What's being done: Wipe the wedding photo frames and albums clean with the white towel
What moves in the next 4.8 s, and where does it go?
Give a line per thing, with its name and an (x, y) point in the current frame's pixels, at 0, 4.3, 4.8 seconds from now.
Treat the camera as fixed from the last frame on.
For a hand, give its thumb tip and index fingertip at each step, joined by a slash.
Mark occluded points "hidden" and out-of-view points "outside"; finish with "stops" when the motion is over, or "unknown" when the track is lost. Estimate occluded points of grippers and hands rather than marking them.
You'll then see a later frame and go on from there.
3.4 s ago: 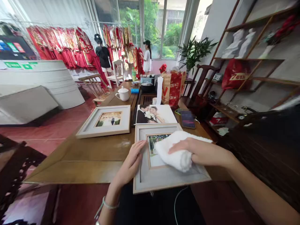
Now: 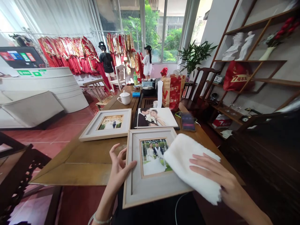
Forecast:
white towel: (192, 164) (213, 161) (205, 157)
framed wedding photo with green garden: (155, 161) (109, 122) (109, 122)
framed wedding photo with golden backdrop: (110, 123) (150, 164) (164, 161)
left hand: (135, 159)/(120, 144) (117, 171)/(117, 177) (136, 165)/(131, 171)
right hand: (206, 178)/(190, 170) (226, 166)/(219, 153) (213, 156)/(200, 153)

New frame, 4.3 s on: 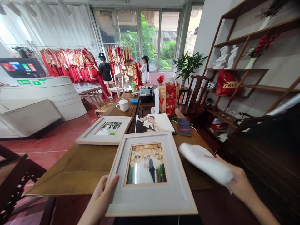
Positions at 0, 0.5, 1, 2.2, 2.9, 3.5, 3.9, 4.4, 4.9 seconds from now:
white towel: (205, 162) (199, 159) (193, 151) (204, 137) (193, 170) (174, 172) (180, 146) (173, 177) (171, 148)
framed wedding photo with golden backdrop: (147, 167) (160, 164) (160, 161) stops
left hand: (116, 174)/(116, 181) (134, 168)/(130, 175) (136, 164)/(132, 157) (140, 167)/(144, 156) (140, 167)/(143, 154) (140, 167)/(144, 155) (139, 167)/(143, 154) (138, 166)/(144, 153) (138, 162)/(145, 153)
right hand: (217, 167)/(210, 155) (205, 158)/(194, 155) (199, 149)/(192, 147) (204, 146)/(204, 134) (209, 183)/(182, 171) (193, 191)/(165, 175) (190, 156)/(175, 146) (194, 189)/(166, 179) (181, 162)/(166, 150)

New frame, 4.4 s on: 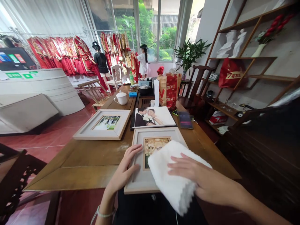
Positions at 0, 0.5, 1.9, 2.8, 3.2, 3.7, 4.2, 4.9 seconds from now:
white towel: (175, 174) (172, 143) (201, 182) (181, 146) (145, 133) (158, 126) (156, 139) (177, 149)
left hand: (138, 163)/(144, 149) (138, 158)/(145, 148) (139, 159)/(144, 144) (137, 156)/(146, 150) (137, 156)/(146, 150) (138, 157)/(147, 150) (136, 156)/(145, 151) (139, 158)/(148, 149)
right hand: (199, 187)/(168, 176) (183, 157)/(167, 145) (216, 210)/(176, 181) (192, 155)/(172, 147) (151, 141)/(136, 136) (164, 133)/(152, 127) (165, 146)/(149, 144) (188, 165)/(167, 156)

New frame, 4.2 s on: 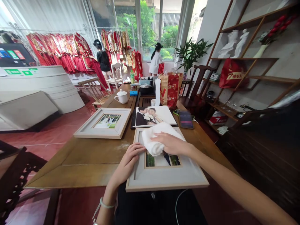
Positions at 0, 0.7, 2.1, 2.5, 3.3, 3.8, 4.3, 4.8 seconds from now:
white towel: (158, 138) (179, 149) (191, 182) (186, 146) (185, 161) (203, 178) (158, 175) (163, 174)
right hand: (167, 146)/(151, 143) (190, 165)/(169, 156) (218, 200)/(180, 183) (186, 162)/(168, 145) (187, 182)/(167, 157) (218, 197)/(186, 175) (160, 198)/(138, 182) (171, 198)/(145, 186)

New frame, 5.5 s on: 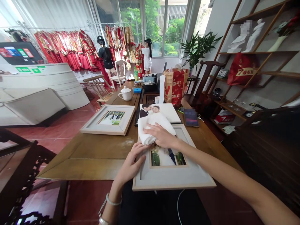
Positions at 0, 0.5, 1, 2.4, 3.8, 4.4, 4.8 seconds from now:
white towel: (154, 128) (180, 124) (173, 150) (163, 167) (212, 187) (179, 183) (205, 177)
left hand: (146, 154)/(151, 146) (146, 154)/(152, 147) (145, 153)/(152, 148) (140, 148)/(149, 141) (145, 154)/(152, 145) stops
right hand: (158, 139)/(143, 133) (185, 130)/(170, 122) (190, 161)/(164, 162) (170, 185)/(147, 171) (223, 215)/(188, 203) (192, 213)/(170, 205) (219, 204)/(185, 177)

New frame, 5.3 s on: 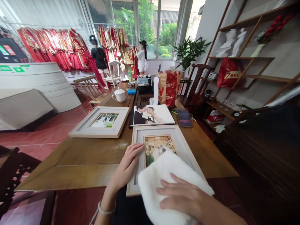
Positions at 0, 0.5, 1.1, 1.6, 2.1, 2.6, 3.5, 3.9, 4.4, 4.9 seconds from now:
white towel: (170, 186) (183, 129) (178, 172) (184, 145) (201, 179) (159, 179) (177, 158) (147, 126) (158, 138) (176, 128)
right hand: (182, 220)/(161, 211) (191, 139)/(176, 129) (202, 193)/(165, 184) (186, 161)/(167, 146) (220, 195)/(187, 184) (170, 205)/(143, 184) (193, 173)/(171, 159) (157, 134)/(144, 126) (165, 147)/(149, 145) (176, 139)/(163, 130)

